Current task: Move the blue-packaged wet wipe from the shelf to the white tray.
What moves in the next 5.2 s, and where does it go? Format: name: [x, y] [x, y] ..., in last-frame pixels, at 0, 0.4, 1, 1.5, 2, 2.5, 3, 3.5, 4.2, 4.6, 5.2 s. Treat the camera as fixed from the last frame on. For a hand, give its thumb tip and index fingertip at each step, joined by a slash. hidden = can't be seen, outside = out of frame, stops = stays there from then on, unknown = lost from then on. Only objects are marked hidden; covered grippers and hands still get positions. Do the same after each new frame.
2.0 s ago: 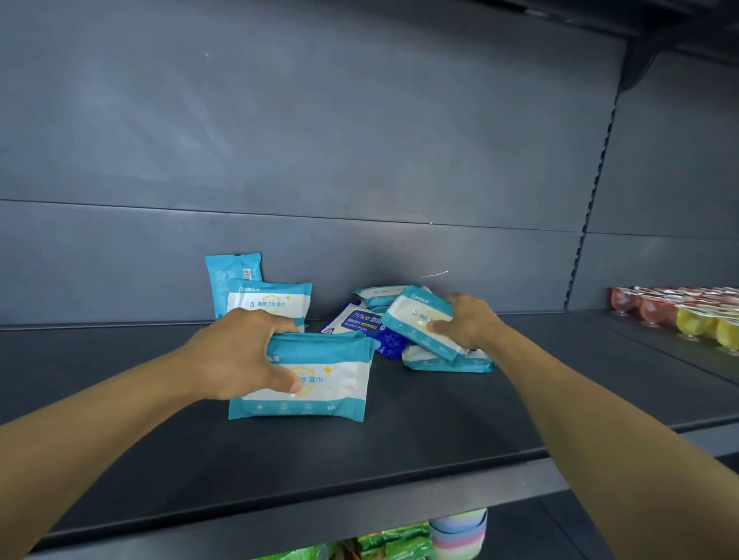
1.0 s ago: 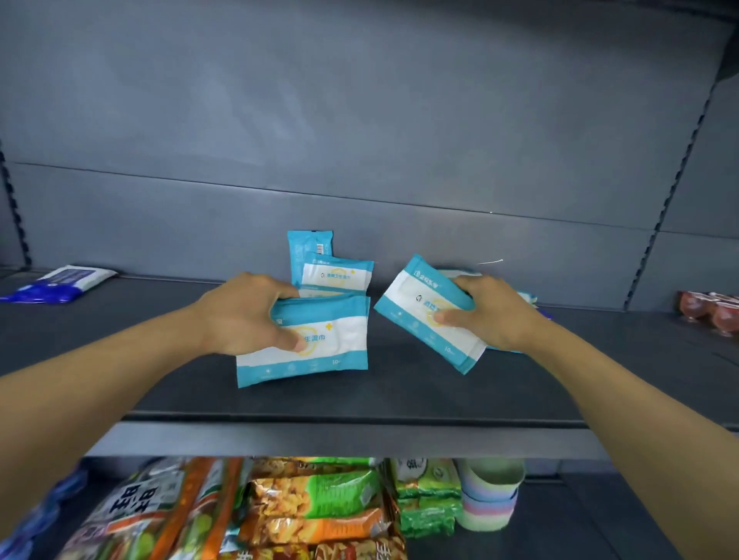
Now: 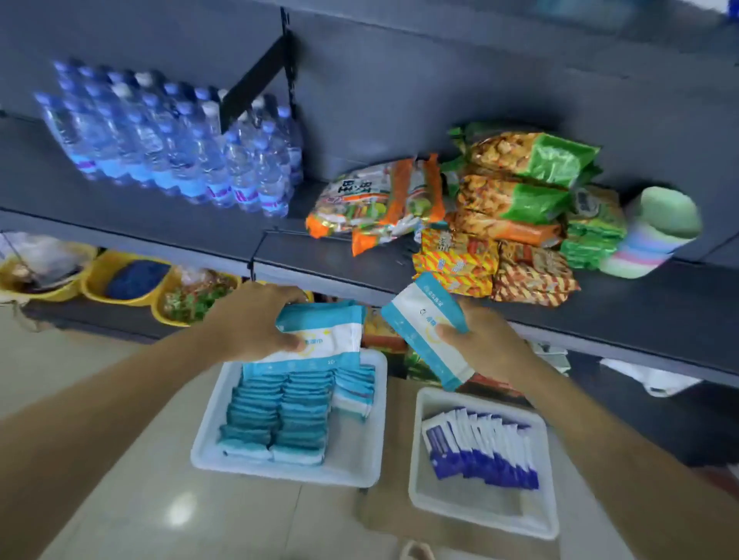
stack of light-blue wet wipe packs: [306, 338] [284, 398] [296, 416] [329, 420] [355, 425] [351, 425] [350, 435] [350, 435] hidden hidden hidden
light-blue wet wipe pack: [431, 329] [358, 406] [341, 401] [354, 398] [354, 398] [354, 398] [354, 398] hidden hidden hidden hidden
left hand: [307, 339]/[303, 313] [284, 396]/[285, 366] [294, 412]/[296, 387] [326, 418]/[330, 396] [351, 418]/[356, 403] [333, 422]/[338, 394] [341, 397]/[340, 370] [351, 297]/[349, 283] outside outside outside
right hand: [435, 323]/[448, 317] [374, 402]/[385, 393] [364, 415]/[359, 406] [388, 395]/[382, 384] [383, 399]/[382, 385] [373, 415]/[378, 394] [376, 413]/[380, 385] [405, 310]/[417, 268] outside outside outside

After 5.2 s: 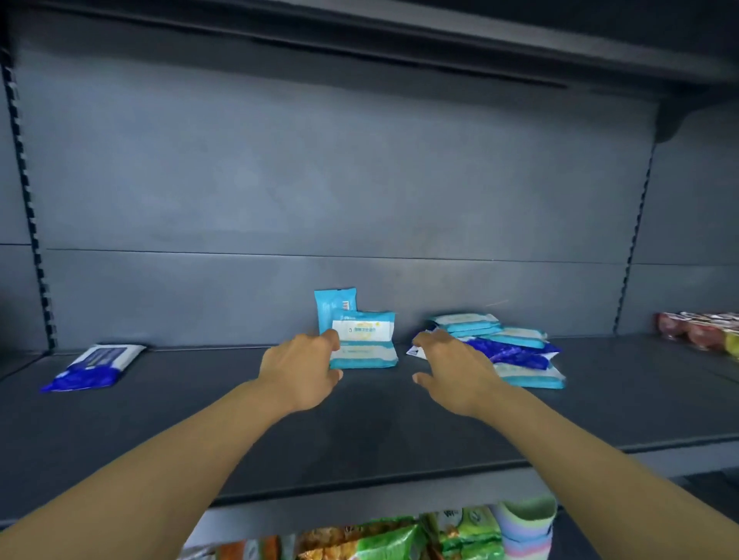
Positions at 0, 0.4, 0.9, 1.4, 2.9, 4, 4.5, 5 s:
bunch of light-blue wet wipe packs: [364, 328] [364, 328] [361, 328] [365, 329] [304, 368] [298, 372] [302, 377] [333, 382]
light-blue wet wipe pack: [334, 307] [334, 307] [334, 307] [334, 307] [335, 316] [359, 380] [354, 379] [395, 381]
left hand: [340, 362]/[338, 337] [329, 360]/[330, 327] [329, 321]/[332, 305] [334, 319]/[338, 310] [290, 364]/[289, 336] [279, 363]/[287, 360] [285, 368]/[296, 365] [314, 366]/[330, 366]
right hand: [412, 367]/[413, 336] [375, 348]/[379, 326] [369, 361]/[379, 361] [379, 370]/[380, 343] [348, 324]/[348, 285] [366, 376]/[375, 339] [378, 366]/[370, 353] [408, 340]/[405, 332]

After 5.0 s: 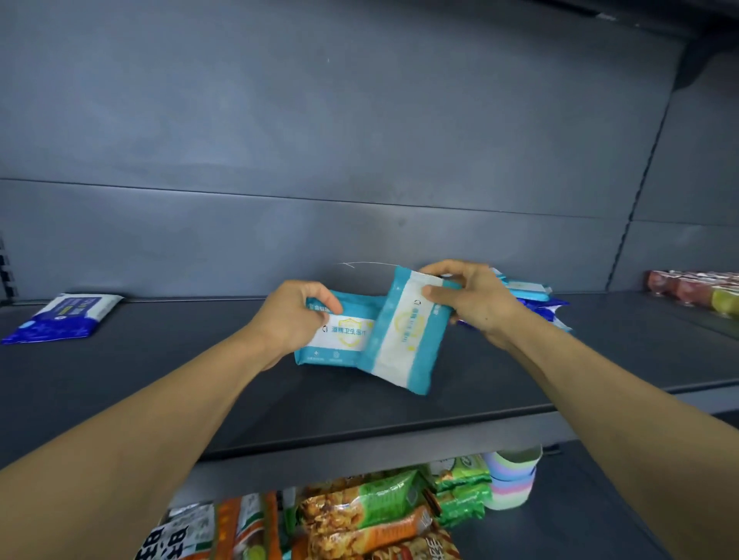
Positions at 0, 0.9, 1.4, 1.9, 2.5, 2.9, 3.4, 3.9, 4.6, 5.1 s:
bunch of light-blue wet wipe packs: [341, 331] [586, 379] [592, 355] [541, 321] [476, 320] [469, 329] [470, 327] [473, 327] [474, 331] [488, 341]
light-blue wet wipe pack: [410, 329] [601, 345] [583, 359] [532, 327] hidden hidden hidden hidden hidden hidden
bunch of light-blue wet wipe packs: [468, 276] [468, 276] [468, 276] [468, 276] [468, 276] [467, 282] [490, 243] [485, 275] [525, 289] [544, 299]
left hand: [320, 315]/[338, 314] [592, 344]/[556, 326] [578, 376]/[551, 271] [567, 341]/[522, 296] [494, 329]/[464, 295] [481, 338]/[459, 314] [484, 336]/[461, 314] [484, 335]/[467, 311] [491, 333]/[462, 307] [501, 343]/[475, 316]
right hand: [422, 288]/[419, 280] [567, 282]/[591, 274] [620, 396]/[571, 330] [560, 340]/[540, 304] [494, 263]/[486, 258] [460, 277]/[472, 283] [479, 238]/[488, 239] [475, 274]/[475, 267] [514, 284]/[514, 273] [529, 304]/[519, 272]

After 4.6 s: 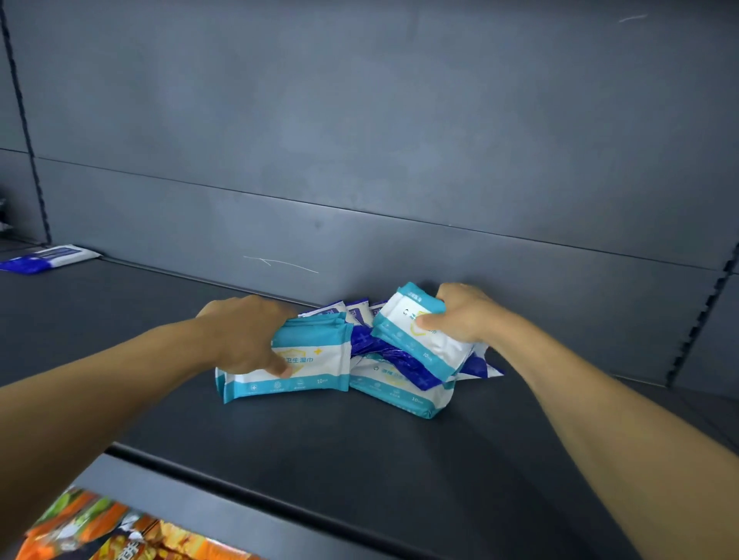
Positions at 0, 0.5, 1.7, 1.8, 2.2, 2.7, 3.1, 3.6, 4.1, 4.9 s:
bunch of light-blue wet wipe packs: [285, 359] [258, 383] hidden hidden outside outside outside outside outside outside
bunch of light-blue wet wipe packs: [423, 331] [412, 351] hidden outside outside outside outside outside outside outside
left hand: [300, 367]/[296, 328] [278, 381]/[273, 338] outside outside outside outside outside outside outside outside
right hand: [413, 320]/[437, 308] [399, 351]/[415, 305] outside outside outside outside outside outside outside outside

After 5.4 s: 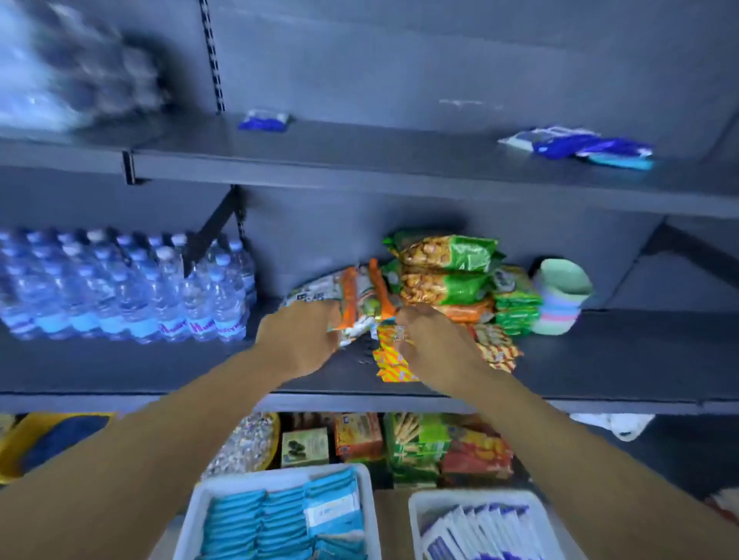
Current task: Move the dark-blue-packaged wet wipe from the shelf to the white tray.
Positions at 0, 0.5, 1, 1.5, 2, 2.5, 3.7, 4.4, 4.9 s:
dark-blue alcohol wipe pack: [264, 120] [264, 120] [264, 120] [264, 120] [274, 128] [359, 96] [628, 108] [572, 142] [532, 148]
left hand: [336, 327]/[337, 317] [462, 188]/[456, 177] [424, 134]/[411, 121] [284, 120]/[264, 107] [288, 135]/[251, 118] [354, 101]/[353, 91] [614, 106]/[595, 80] [563, 136]/[571, 127] [524, 124]/[530, 127]
right hand: [395, 336]/[396, 314] [560, 196]/[564, 177] [516, 137]/[513, 113] [394, 126]/[394, 108] [372, 140]/[375, 120] [401, 114]/[412, 73] [658, 114]/[652, 110] [648, 125]/[624, 122] [625, 129]/[608, 124]

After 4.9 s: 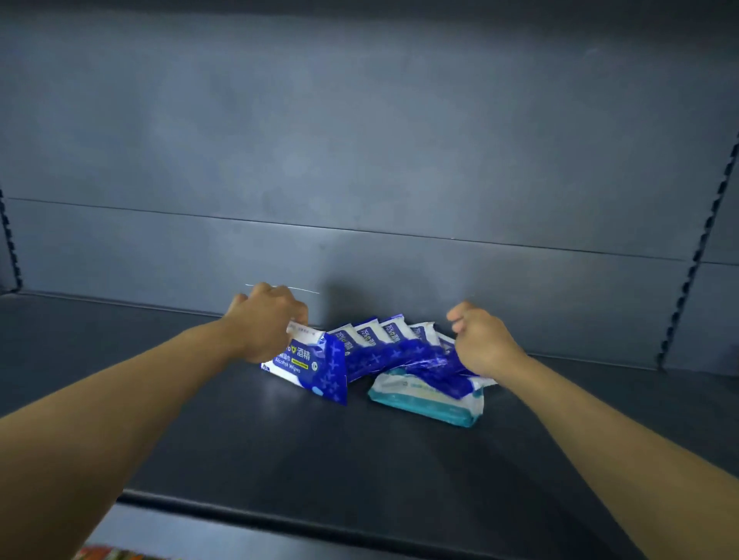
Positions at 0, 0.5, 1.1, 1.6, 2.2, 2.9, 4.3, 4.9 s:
dark-blue alcohol wipe pack: [305, 361] [331, 365] [341, 360] [314, 356] [293, 371] [312, 378] [310, 382] [302, 383]
stack of dark-blue alcohol wipe packs: [376, 348] [376, 348] [376, 346] [326, 333] [304, 348] [319, 355] [317, 357] [311, 360]
pair of dark-blue alcohol wipe packs: [450, 374] [450, 374] [450, 374] [450, 374] [450, 374] [438, 357] [457, 348] [437, 320]
left hand: [284, 329]/[305, 330] [314, 356]/[351, 333] [333, 365]/[333, 328] [319, 365]/[302, 284] [293, 384]/[298, 299] [310, 395]/[302, 341] [308, 397]/[299, 348] [302, 392]/[297, 340]
right hand: [466, 334]/[452, 321] [456, 321]/[440, 318] [377, 320]/[396, 328] [343, 339]/[336, 300] [317, 374]/[310, 321] [430, 365]/[461, 351] [454, 353]/[474, 352] [455, 335]/[453, 294]

